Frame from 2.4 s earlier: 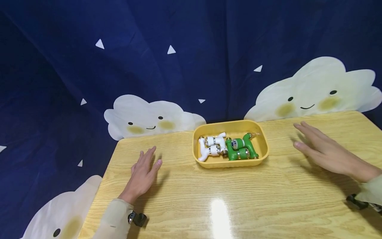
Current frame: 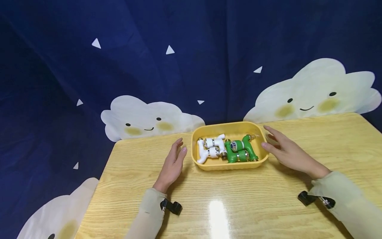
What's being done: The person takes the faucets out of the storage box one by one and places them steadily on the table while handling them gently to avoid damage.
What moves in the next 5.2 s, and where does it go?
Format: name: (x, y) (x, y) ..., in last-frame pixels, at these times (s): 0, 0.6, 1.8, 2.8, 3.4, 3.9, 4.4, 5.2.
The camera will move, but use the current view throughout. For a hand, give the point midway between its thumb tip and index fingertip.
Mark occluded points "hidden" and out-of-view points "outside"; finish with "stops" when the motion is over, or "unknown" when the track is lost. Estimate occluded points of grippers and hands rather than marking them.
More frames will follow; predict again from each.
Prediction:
left hand: (185, 142) (192, 139) (196, 142) (195, 144) stops

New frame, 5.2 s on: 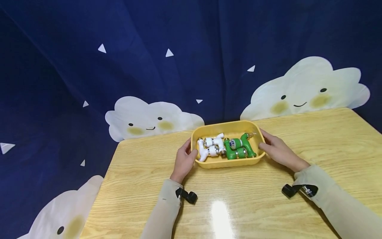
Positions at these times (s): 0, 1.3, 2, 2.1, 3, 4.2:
yellow plastic storage box: (228, 144) (230, 149) (230, 153) (230, 153) (230, 154) (228, 156)
left hand: (196, 143) (197, 149) (197, 152) (197, 152) (198, 153) (196, 156)
right hand: (259, 134) (261, 139) (262, 143) (262, 143) (263, 144) (261, 147)

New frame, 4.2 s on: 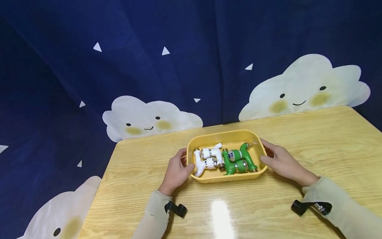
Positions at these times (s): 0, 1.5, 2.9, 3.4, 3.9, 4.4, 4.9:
right hand: (260, 146) (261, 146) (260, 145) (258, 146) (259, 144) (262, 138) (261, 138)

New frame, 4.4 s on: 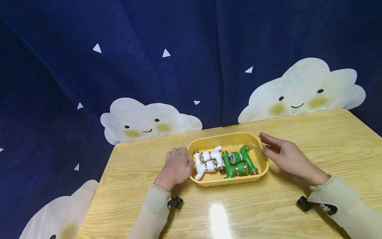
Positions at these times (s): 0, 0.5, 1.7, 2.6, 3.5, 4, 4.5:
right hand: (262, 141) (261, 140) (254, 146) (244, 148) (241, 149) (241, 150) (243, 152)

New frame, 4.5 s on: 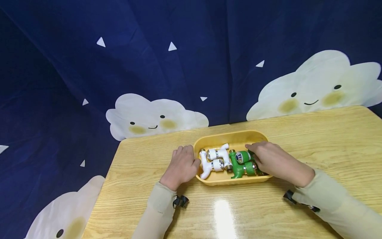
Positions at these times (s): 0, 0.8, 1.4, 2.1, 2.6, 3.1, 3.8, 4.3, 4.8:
right hand: (251, 151) (250, 153) (251, 155) (252, 159) (251, 158) (252, 158) (250, 158) stops

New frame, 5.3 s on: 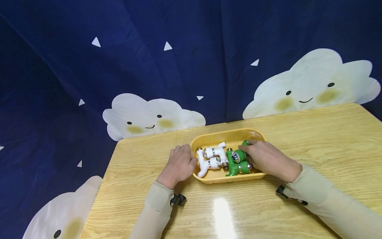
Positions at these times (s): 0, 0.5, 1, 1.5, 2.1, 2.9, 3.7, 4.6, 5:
green faucet with chrome tip: (243, 153) (242, 152) (242, 152) (241, 150) (241, 149) (242, 145) (245, 143) (247, 141) (248, 140)
right hand: (244, 154) (243, 153) (243, 153) (242, 150) (242, 148) (243, 144) (246, 141) stops

